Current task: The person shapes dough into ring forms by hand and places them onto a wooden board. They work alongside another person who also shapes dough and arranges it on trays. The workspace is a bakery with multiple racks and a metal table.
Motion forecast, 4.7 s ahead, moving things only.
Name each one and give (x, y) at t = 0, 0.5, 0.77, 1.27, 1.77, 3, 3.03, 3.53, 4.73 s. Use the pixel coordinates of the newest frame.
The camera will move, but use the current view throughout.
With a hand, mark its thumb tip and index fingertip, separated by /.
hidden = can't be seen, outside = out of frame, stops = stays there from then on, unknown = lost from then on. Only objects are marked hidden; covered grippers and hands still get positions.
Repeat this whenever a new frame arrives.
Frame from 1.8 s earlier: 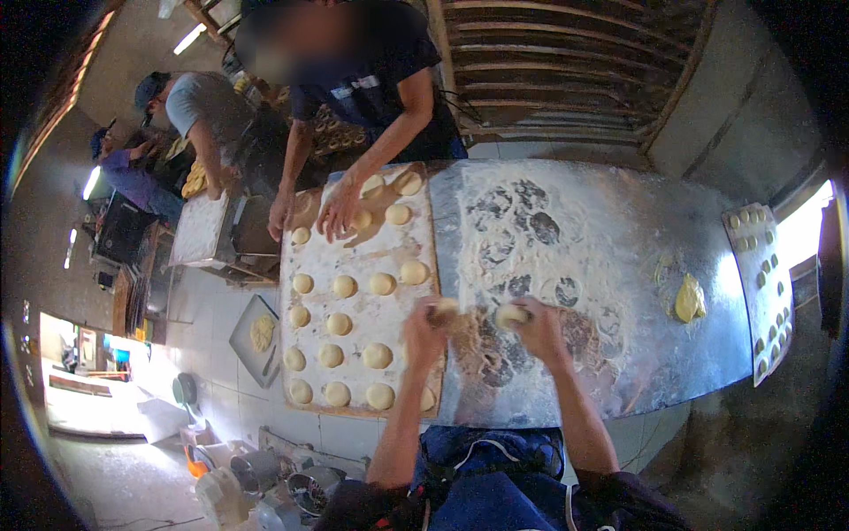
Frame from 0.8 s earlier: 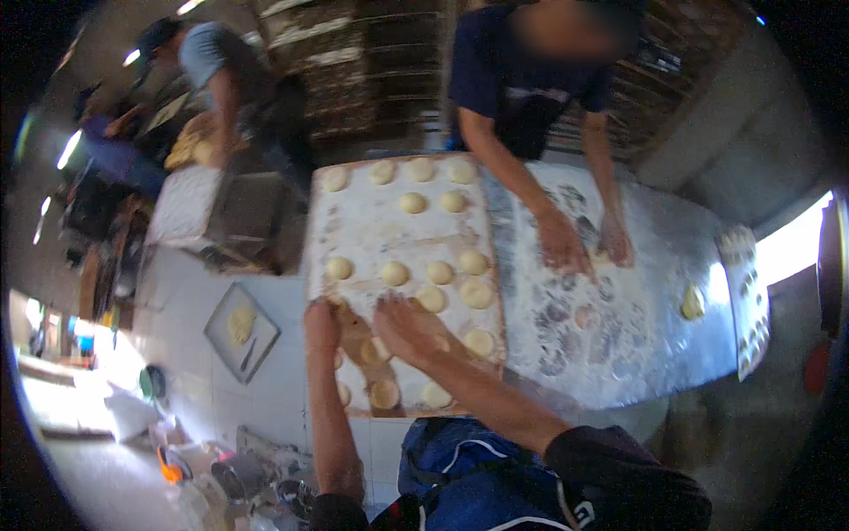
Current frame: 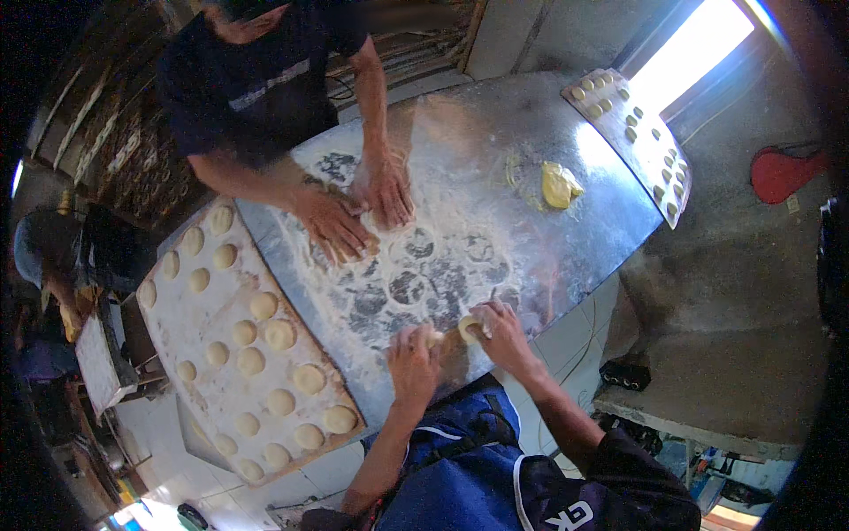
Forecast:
pale round dough piece: (432, 340) (429, 323) (420, 317) (420, 314) (420, 312) (198, 406) stops
pale round dough piece: (471, 327) (487, 285) (483, 281) (482, 281) (480, 282) (219, 395) stops
left hand: (443, 346)/(427, 328) (435, 338)/(416, 313) (429, 330)/(410, 305) (418, 276)/(394, 252) (418, 321)/(407, 304) (270, 357)/(253, 341) (270, 358)/(253, 341) (236, 349)/(224, 351) (396, 226)/(376, 198)
right hand: (470, 335)/(473, 311) (483, 298)/(482, 262) (478, 296)/(477, 253) (442, 272)/(445, 231) (487, 282)/(494, 264) (274, 310)/(266, 289) (276, 309)/(268, 286) (263, 318)/(266, 293) (423, 222)/(426, 184)

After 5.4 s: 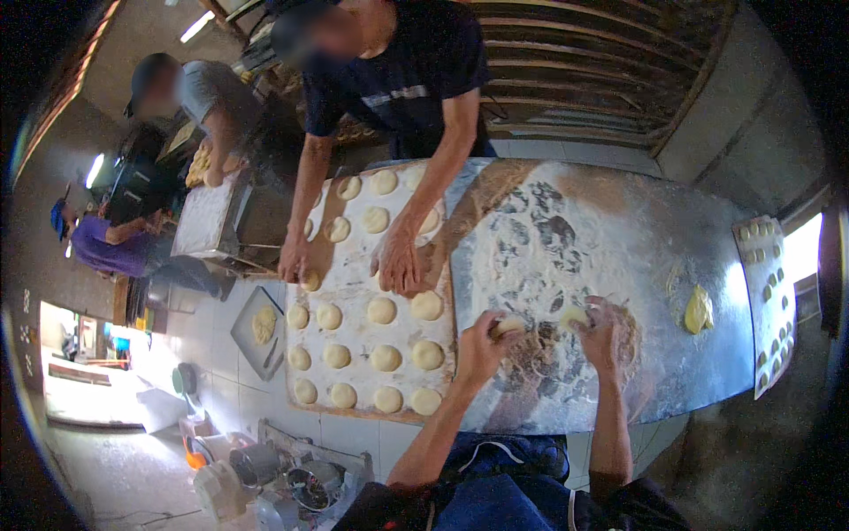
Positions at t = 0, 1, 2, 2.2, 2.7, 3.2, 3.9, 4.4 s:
pale round dough piece: (508, 325) (372, 265) stops
pale round dough piece: (573, 317) (429, 257) stops
left hand: (511, 331)/(500, 314) (372, 282)/(378, 250) (340, 331)/(324, 297) (336, 333)/(323, 308) (454, 377)/(454, 358) (530, 363)/(523, 347) (640, 403)/(644, 399) (592, 449)/(590, 434)
right hand: (575, 321)/(583, 304) (443, 279)/(447, 240) (385, 320)/(388, 285) (383, 325)/(388, 291) (551, 401)/(567, 371) (671, 395)/(682, 384) (684, 424)/(680, 379) (612, 476)/(604, 428)

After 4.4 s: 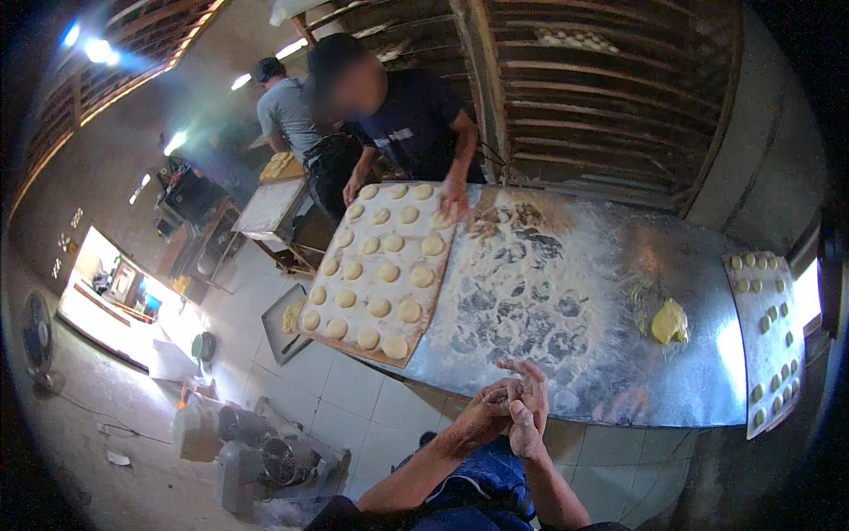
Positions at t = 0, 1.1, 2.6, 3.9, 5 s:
pale round dough piece: hidden hidden hidden (398, 301) (371, 345)
pale round dough piece: hidden hidden hidden (424, 317) (396, 356)
left hand: (521, 411)/(524, 398) (397, 390)/(407, 380) (351, 252)/(348, 233) (284, 296)/(283, 289) (363, 350)/(366, 333)
right hand: (515, 403)/(517, 360) (383, 389)/(387, 371) (482, 335)/(489, 325) (451, 361)/(467, 356) (388, 356)/(401, 348)

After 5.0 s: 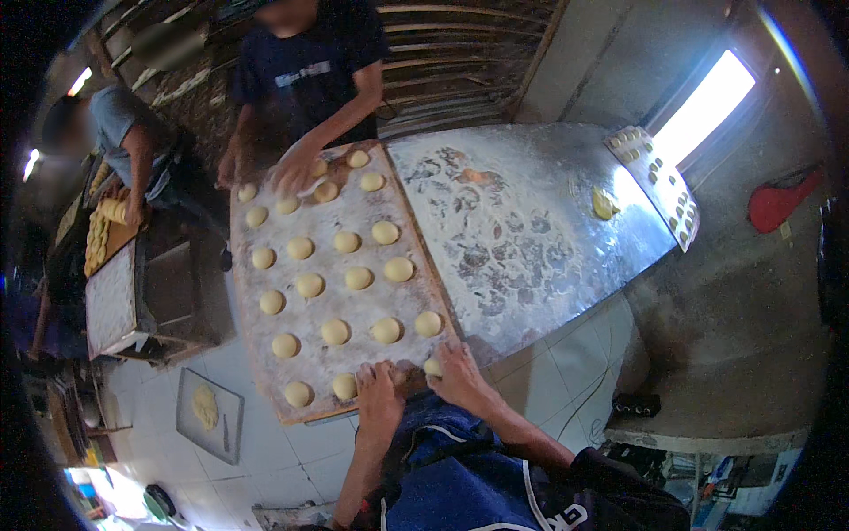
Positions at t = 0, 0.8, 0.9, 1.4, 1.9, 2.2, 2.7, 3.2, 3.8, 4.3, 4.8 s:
pale round dough piece: (394, 377) (455, 226) (456, 226) (500, 284) (500, 291) (500, 295) (500, 303) (394, 369) stops
pale round dough piece: (434, 366) (496, 218) (494, 219) (535, 278) (536, 281) (537, 282) (538, 285) (437, 352) stops
pale round dough piece: (386, 331) (386, 331) (386, 331) (386, 331) (386, 331) (386, 331) (386, 331) (386, 331) (392, 331) (512, 294) (506, 281)
pale round dough piece: (427, 323) (427, 323) (427, 323) (427, 323) (427, 323) (427, 323) (427, 323) (427, 323) (423, 332) (561, 276) (552, 260)
left hand: (400, 388)/(391, 369) (470, 225)/(456, 207) (470, 232)/(456, 211) (504, 292)/(490, 274) (504, 261)/(495, 232) (508, 259)/(495, 231) (501, 311)/(488, 295) (396, 380)/(384, 353) (391, 343)/(376, 324) (511, 298)/(503, 282) (522, 273)/(512, 247)
right hand: (431, 372)/(436, 354) (497, 220)/(500, 202) (498, 227)/(495, 207) (537, 296)/(530, 268) (516, 258)/(519, 229) (524, 251)/(530, 226) (532, 294)/(532, 273) (442, 359)/(441, 336) (415, 341)/(418, 322) (547, 285)/(549, 271) (532, 262)/(540, 235)

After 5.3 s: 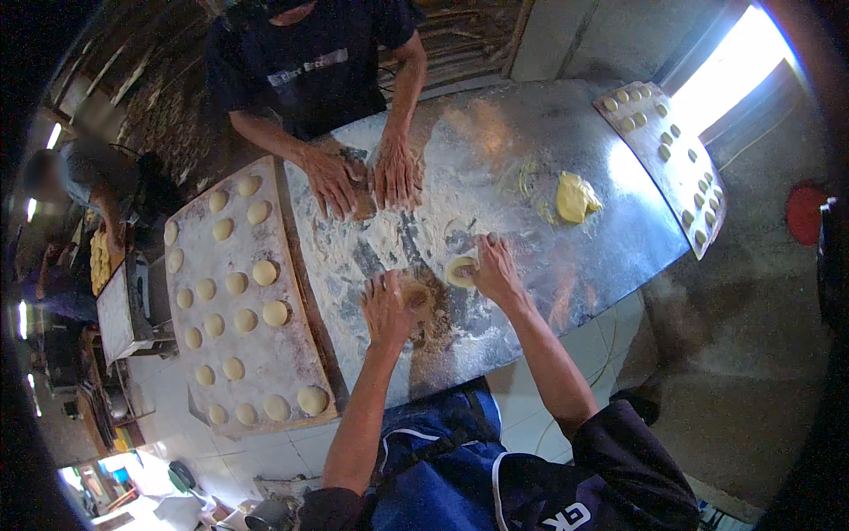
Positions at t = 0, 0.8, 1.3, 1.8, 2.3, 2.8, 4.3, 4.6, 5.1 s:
pale round dough piece: (414, 297) (261, 356) (268, 357) (276, 357) stops
pale round dough piece: (462, 271) (299, 358) stops
pale round dough piece: (245, 413) (245, 413) (250, 411) (261, 414) (344, 289) (347, 293) (249, 413) stops
pale round dough piece: (233, 369) (233, 369) (233, 369) (247, 383) (413, 282) (406, 278) (234, 372) stops
pale round dough piece: (218, 413) (218, 413) (218, 413) (218, 413) (218, 413) (218, 413) (230, 411) (234, 414) (350, 342)
pale round dough piece: (204, 374) (204, 374) (204, 374) (204, 374) (204, 374) (204, 374) hidden (219, 388) (434, 323)
left hand: (406, 301)/(398, 278) (267, 362)/(250, 342) (261, 413)/(241, 403) (269, 415)/(258, 408) (345, 279)/(335, 257) (344, 302)/(334, 282) (234, 416)/(217, 414) (240, 417)/(228, 413) (350, 353)/(335, 329)
right hand: (465, 273)/(473, 260) (303, 361)/(299, 332) (262, 377)/(251, 355) (252, 387)/(245, 370) (419, 265)/(427, 238) (411, 281)/(419, 262) (223, 380)/(216, 366) (226, 394)/(214, 373) (437, 322)/(441, 310)

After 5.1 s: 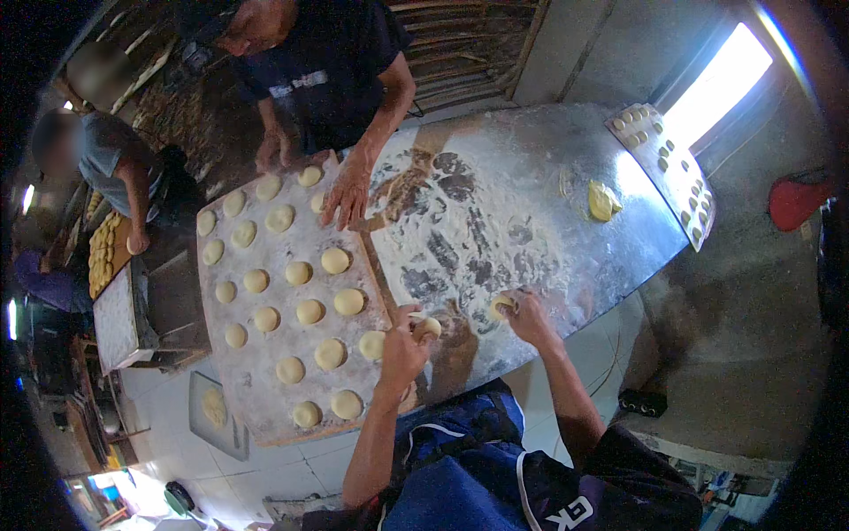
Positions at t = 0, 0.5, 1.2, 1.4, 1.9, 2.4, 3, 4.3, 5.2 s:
pale round dough piece: (427, 328) (418, 329) (406, 331) (288, 405) (267, 425) stops
pale round dough piece: (503, 307) (479, 305) (440, 303) (319, 353) (245, 383) stops
pale round dough piece: (309, 311) (309, 311) (309, 311) (309, 311) (309, 311) (315, 307) (316, 337) (468, 257) (483, 257)
pale round dough piece: (349, 301) (349, 301) (349, 301) (349, 301) (349, 301) (349, 301) (349, 307) (500, 242) (504, 241)
left hand: (428, 339)/(412, 315) (437, 296)/(423, 268) (405, 337)/(386, 324) (296, 401)/(276, 394) (275, 414)/(261, 407) (330, 306)/(316, 295) (324, 339)/(314, 331) (439, 159)/(417, 135) (474, 257)/(458, 232)
right hand: (503, 307)/(506, 296) (480, 283)/(489, 253) (441, 311)/(439, 291) (324, 358)/(315, 341) (278, 355)/(272, 325) (368, 206)/(393, 155) (350, 314)/(348, 298) (495, 245)/(498, 212) (507, 246)/(513, 222)

